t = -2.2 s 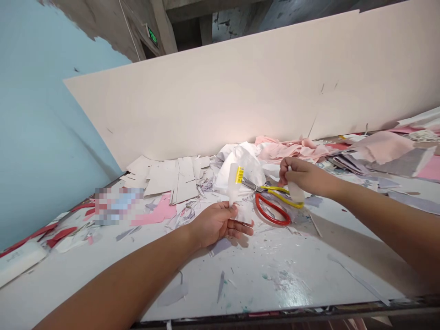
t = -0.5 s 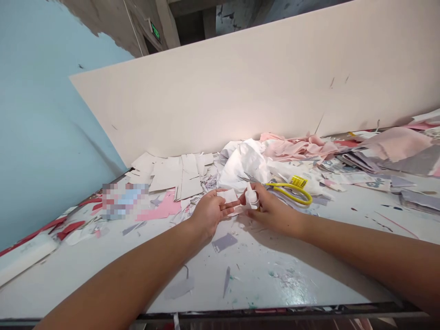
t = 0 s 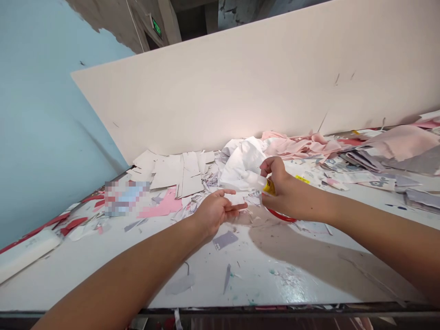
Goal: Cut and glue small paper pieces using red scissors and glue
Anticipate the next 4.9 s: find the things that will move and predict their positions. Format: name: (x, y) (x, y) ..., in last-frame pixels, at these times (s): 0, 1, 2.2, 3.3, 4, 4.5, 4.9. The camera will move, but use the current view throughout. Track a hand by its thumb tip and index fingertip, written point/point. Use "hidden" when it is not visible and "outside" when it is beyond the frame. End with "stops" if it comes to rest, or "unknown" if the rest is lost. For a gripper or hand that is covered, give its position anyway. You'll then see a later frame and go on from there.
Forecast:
translucent glue bottle with yellow label: (261, 183) (237, 151) (229, 168) (229, 169) (230, 168) (230, 168) (232, 164)
left hand: (232, 208)/(234, 192) (228, 189)/(235, 191) (217, 178)/(231, 185) stops
right hand: (261, 195)/(257, 170) (233, 151)/(237, 143) (226, 166)/(226, 161) (225, 167)/(227, 160) (226, 167)/(229, 160) (226, 167)/(230, 160) (228, 162)/(231, 156)

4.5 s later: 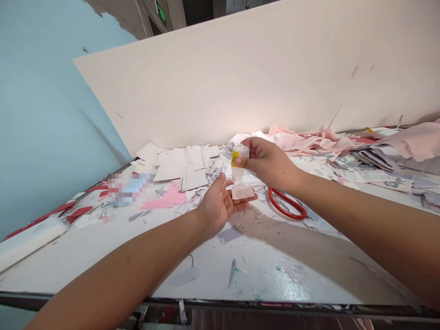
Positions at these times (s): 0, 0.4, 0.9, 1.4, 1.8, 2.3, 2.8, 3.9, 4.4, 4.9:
translucent glue bottle with yellow label: (239, 161) (241, 157) (240, 160) (238, 165) (237, 169) (240, 169) (243, 167) (254, 161) stops
right hand: (235, 160)/(239, 153) (237, 155)/(241, 149) (235, 159)/(239, 152) (234, 164)/(239, 158) (233, 167)/(237, 160) (235, 167)/(237, 161) (238, 165)/(241, 160) (247, 162)/(252, 155) stops

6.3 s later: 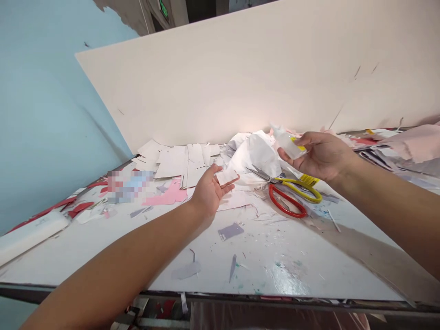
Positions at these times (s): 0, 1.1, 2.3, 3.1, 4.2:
translucent glue bottle with yellow label: (289, 145) (265, 187) stops
small white paper piece: (226, 175) (216, 170) (221, 180) stops
left hand: (217, 164)/(223, 167) (207, 159)/(211, 163) (213, 167)/(218, 172) stops
right hand: (291, 148)/(301, 143) (270, 200)/(272, 189) (265, 191)/(272, 160) (227, 205)/(227, 209) (247, 223)/(249, 228)

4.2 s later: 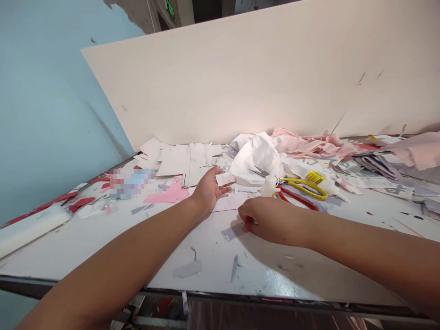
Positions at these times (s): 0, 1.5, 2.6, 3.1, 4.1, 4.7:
small white paper piece: (225, 179) (202, 162) (218, 167) (213, 174) (219, 182) (224, 196)
pale pink rectangular paper strip: (231, 202) hidden (230, 193) (232, 193) (230, 192) (232, 189)
left hand: (219, 165)/(222, 172) (192, 154)/(195, 156) (216, 167)/(219, 158) (205, 178)/(212, 165) (219, 193)/(221, 173) (224, 207)/(233, 199)

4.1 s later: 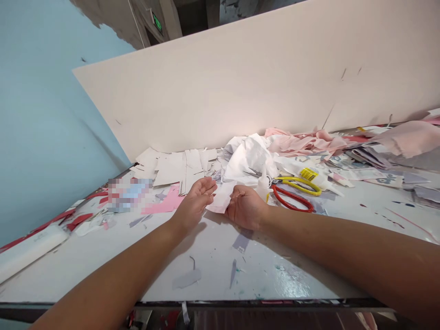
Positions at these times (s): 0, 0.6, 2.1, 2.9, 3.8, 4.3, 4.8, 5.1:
small white paper piece: (212, 188) (217, 201) (218, 205) (217, 215) (219, 206) stops
left hand: (212, 199)/(213, 179) (218, 212)/(226, 203) (209, 198)/(213, 203) (211, 201)/(212, 204) (212, 200)/(216, 204) (212, 200)/(215, 205) (212, 202)/(214, 207) (210, 199)/(211, 201)
right hand: (231, 197)/(225, 191) (232, 202)/(217, 186) (229, 211)/(215, 190) (227, 198)/(212, 192) (225, 199)/(214, 191) (218, 212)/(217, 192) stops

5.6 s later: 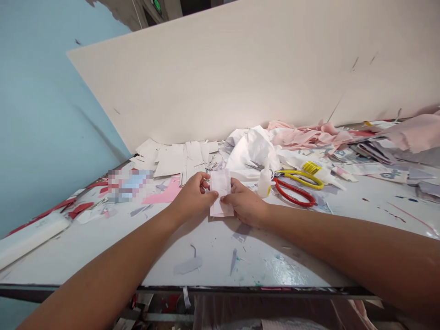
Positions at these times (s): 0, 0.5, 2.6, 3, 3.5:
small white paper piece: (221, 193) (211, 182) (215, 186) stops
pale pink rectangular paper strip: (221, 192) (211, 178) (215, 184) stops
left hand: (216, 192)/(210, 179) (211, 181)/(203, 170) (215, 183)/(203, 171) (211, 182)/(196, 170) (216, 184)/(201, 170)
right hand: (220, 201)/(217, 180) (219, 193)/(219, 180) (226, 189)/(227, 180) (224, 194)/(221, 183) (224, 184)/(221, 183)

